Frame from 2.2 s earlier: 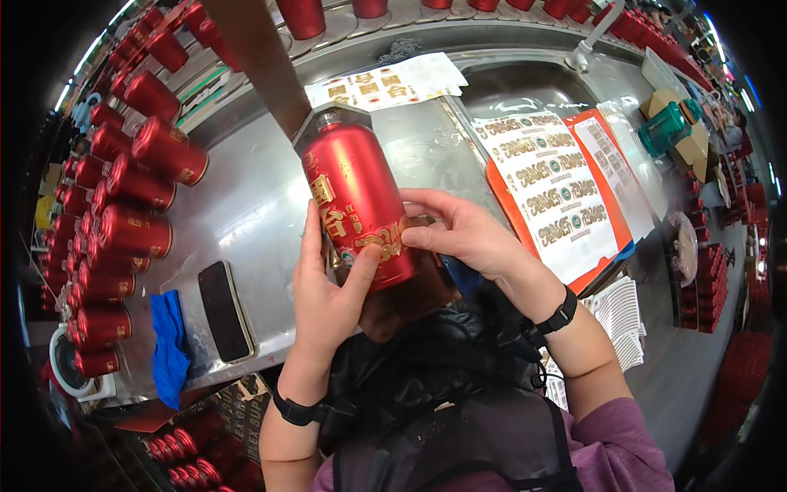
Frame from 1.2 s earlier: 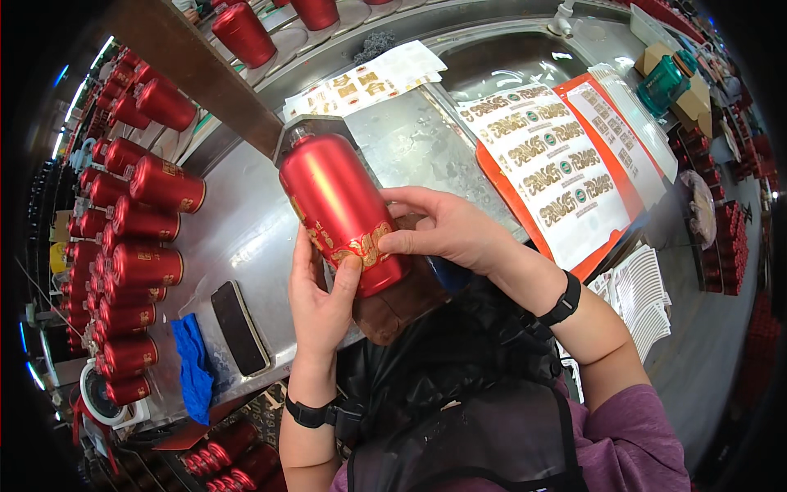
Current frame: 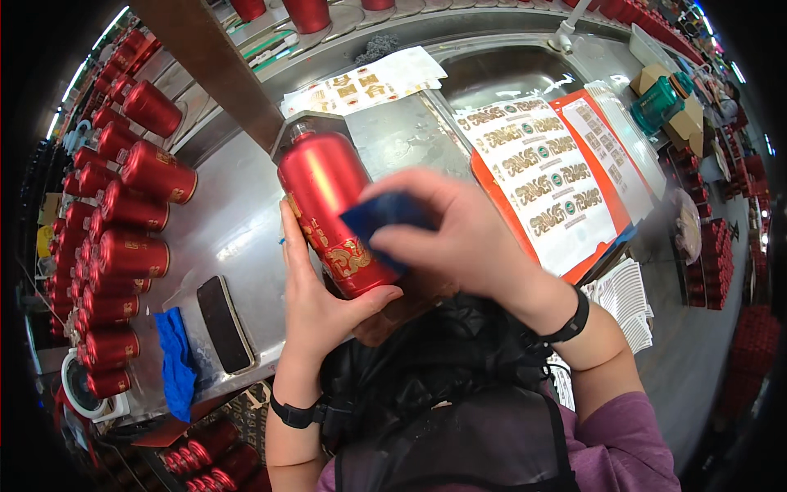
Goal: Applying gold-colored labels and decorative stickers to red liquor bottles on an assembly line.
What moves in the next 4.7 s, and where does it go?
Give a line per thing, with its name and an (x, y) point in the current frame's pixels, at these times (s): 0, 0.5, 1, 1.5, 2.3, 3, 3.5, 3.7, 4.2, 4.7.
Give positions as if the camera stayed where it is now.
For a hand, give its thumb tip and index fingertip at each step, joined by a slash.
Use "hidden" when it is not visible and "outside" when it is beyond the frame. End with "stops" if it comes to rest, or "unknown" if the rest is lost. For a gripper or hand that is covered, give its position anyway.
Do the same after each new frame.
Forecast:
dark blue plastic squeegee: (384, 224) (420, 211) (415, 188) (430, 166) (484, 215) (480, 219) (465, 227) (464, 230) (380, 294) (375, 265)
left hand: (388, 288)/(283, 204) (387, 289)/(282, 203) (379, 283)/(286, 198) (384, 280)/(301, 207) (385, 286)/(301, 208) (352, 252)/(310, 203) (352, 250)/(314, 202) (350, 249)/(315, 204) (410, 282)/(292, 207) (411, 278)/(298, 204)
right hand: (399, 231)/(387, 187) (414, 216)/(409, 193) (411, 194)/(401, 170) (425, 170)/(417, 147) (482, 228)/(476, 203) (478, 232)/(473, 209) (466, 236)/(459, 213) (462, 238)/(456, 211) (415, 291)/(370, 276) (410, 286)/(367, 279)

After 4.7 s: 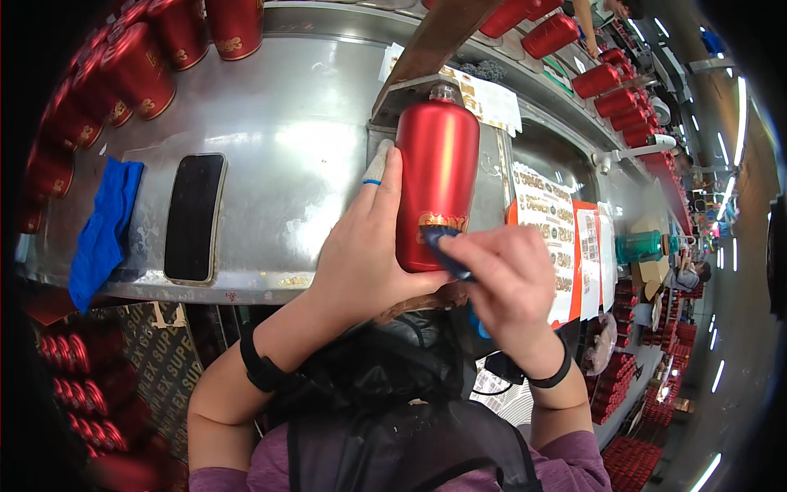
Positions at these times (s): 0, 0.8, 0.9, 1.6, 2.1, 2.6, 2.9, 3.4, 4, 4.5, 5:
dark blue plastic squeegee: (444, 248) (448, 245) (444, 257) (513, 218) (457, 260) (456, 249) (448, 256) (443, 262) (446, 263) (454, 285) (450, 295)
left hand: (441, 274)/(387, 146) (434, 276)/(384, 145) (432, 277)/(383, 144) (423, 278)/(399, 148) (414, 268)/(385, 145) (409, 267)/(381, 147) (412, 266)/(383, 145) (418, 264)/(385, 144) (421, 267)/(385, 146) (414, 264)/(387, 147) (413, 264)/(383, 148)
right hand: (457, 282)/(439, 258) (468, 269)/(453, 240) (478, 262)/(462, 234) (504, 228)/(504, 204) (472, 276)/(467, 252) (469, 274)/(464, 247) (470, 269)/(466, 244) (472, 261)/(458, 236) (463, 275)/(448, 258) (467, 295)/(456, 283) (463, 299)/(455, 283)

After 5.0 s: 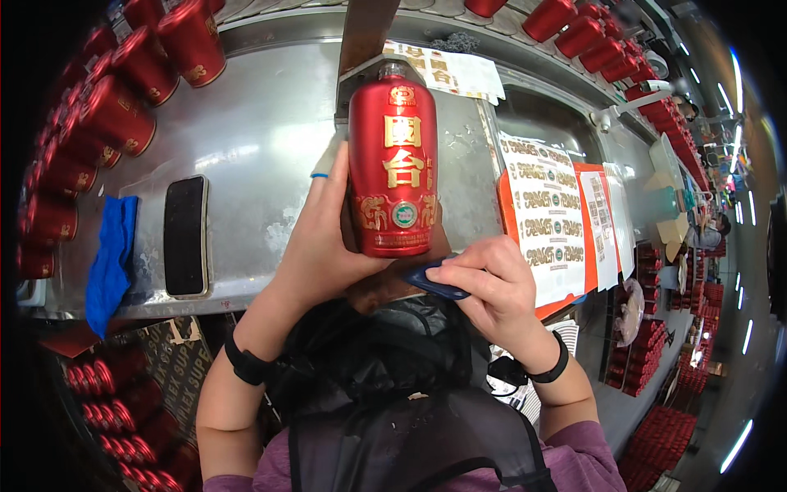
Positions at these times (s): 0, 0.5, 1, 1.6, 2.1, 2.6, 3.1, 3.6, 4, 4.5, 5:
dark blue plastic squeegee: (433, 279) (426, 237) (428, 223) (434, 219) (411, 227) (400, 244) (407, 242) (419, 233) (388, 233) (402, 226) (447, 220)
left hand: (397, 251)/(345, 140) (393, 252)/(343, 137) (397, 255)/(345, 136) (406, 250)/(351, 131) (405, 248)/(354, 132) (406, 248)/(357, 135) (413, 248)/(351, 144) (394, 252)/(362, 154) (397, 248)/(361, 149) (396, 249)/(351, 148) (393, 244)/(351, 144)
right hand: (451, 282)/(434, 266) (452, 249)/(432, 223) (459, 240)/(437, 213) (453, 240)/(428, 214) (444, 244)/(417, 212) (439, 253)/(414, 217) (450, 251)/(422, 216) (447, 236)/(414, 208) (437, 247)/(400, 216) (432, 227)/(409, 192) (454, 231)/(455, 209)

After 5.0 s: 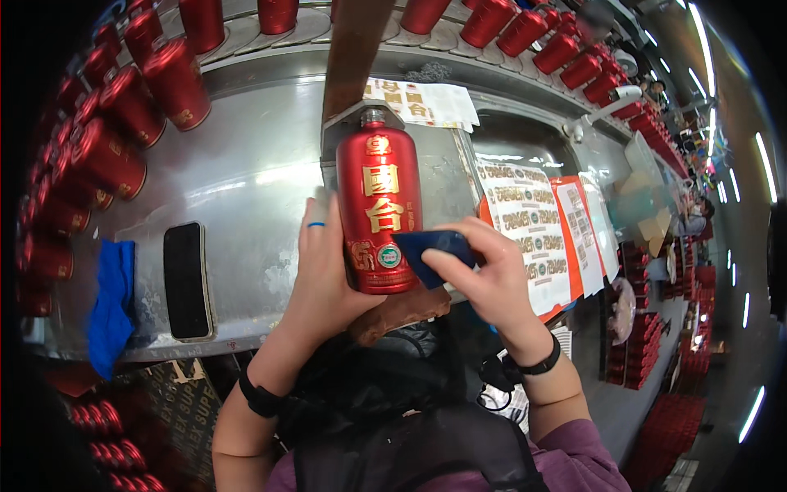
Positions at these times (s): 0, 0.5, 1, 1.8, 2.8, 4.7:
red liquor bottle with gold labels: (380, 207) (372, 208) (374, 206) (351, 204) (355, 206) (328, 201)
dark blue plastic squeegee: (433, 253) (456, 246) (401, 278) (444, 246) (458, 194) (601, 275)
left hand: (385, 278)/(339, 189) (385, 282)/(331, 176) (393, 276)/(332, 175) (366, 286)/(345, 209) (362, 287)/(316, 193) (319, 268)/(287, 200)
right hand: (440, 262)/(440, 242) (444, 251)/(442, 233) (435, 266)/(423, 244) (433, 251)/(435, 236) (432, 224)/(430, 204) (607, 256)/(604, 261)

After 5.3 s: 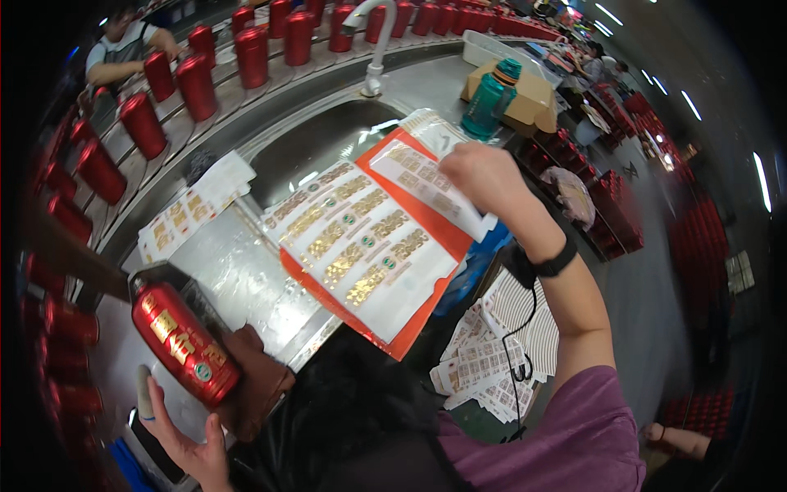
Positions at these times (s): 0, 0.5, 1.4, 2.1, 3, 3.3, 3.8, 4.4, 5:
thin gold decal strip: hidden hidden (234, 392) (245, 413) (235, 381) stops
left hand: (212, 411)/(152, 378) (271, 436)/(249, 404) (226, 410)/(217, 405) (263, 425)/(234, 401) (225, 400)/(218, 400) (227, 397)/(221, 401) stops
right hand: (453, 178)/(455, 180) (279, 439)/(259, 429) (249, 385)/(253, 379) (260, 415)/(253, 410) (244, 378)/(255, 372) (245, 374)/(257, 367) stops

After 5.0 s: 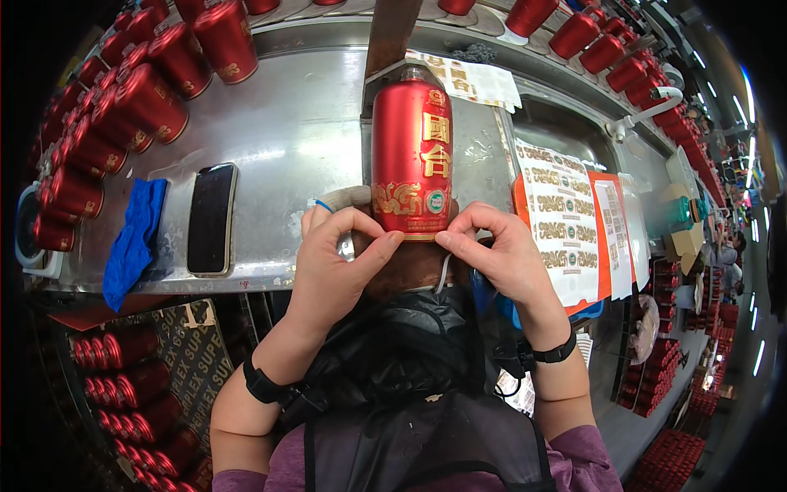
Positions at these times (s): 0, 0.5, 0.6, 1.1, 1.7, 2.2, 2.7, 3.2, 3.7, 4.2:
dark blue plastic squeegee: (483, 290) (483, 289) (482, 289) (483, 288) (490, 280) (495, 270) (493, 275) (490, 275) stops
thin gold decal strip: (421, 237) (417, 236) (417, 236) (415, 235) (429, 234) (444, 235) (440, 237) (432, 239) (430, 240) (420, 240)
left hand: (393, 244)/(376, 242) (386, 237)/(373, 241) (384, 237)/(373, 241) (381, 236)/(371, 239) (406, 241)/(380, 184) (412, 239)/(374, 183) (374, 245)/(373, 207) (366, 263)/(366, 231) (406, 239)/(373, 178) (389, 229)/(367, 179)
right hand: (440, 238)/(449, 243) (440, 239)/(449, 242) (440, 239)/(450, 243) (440, 238)/(452, 243) (451, 234)/(459, 241) (458, 231)/(461, 235) (454, 233)/(456, 234) (449, 235)/(452, 236) (445, 234)/(448, 236) (441, 234)/(446, 236)

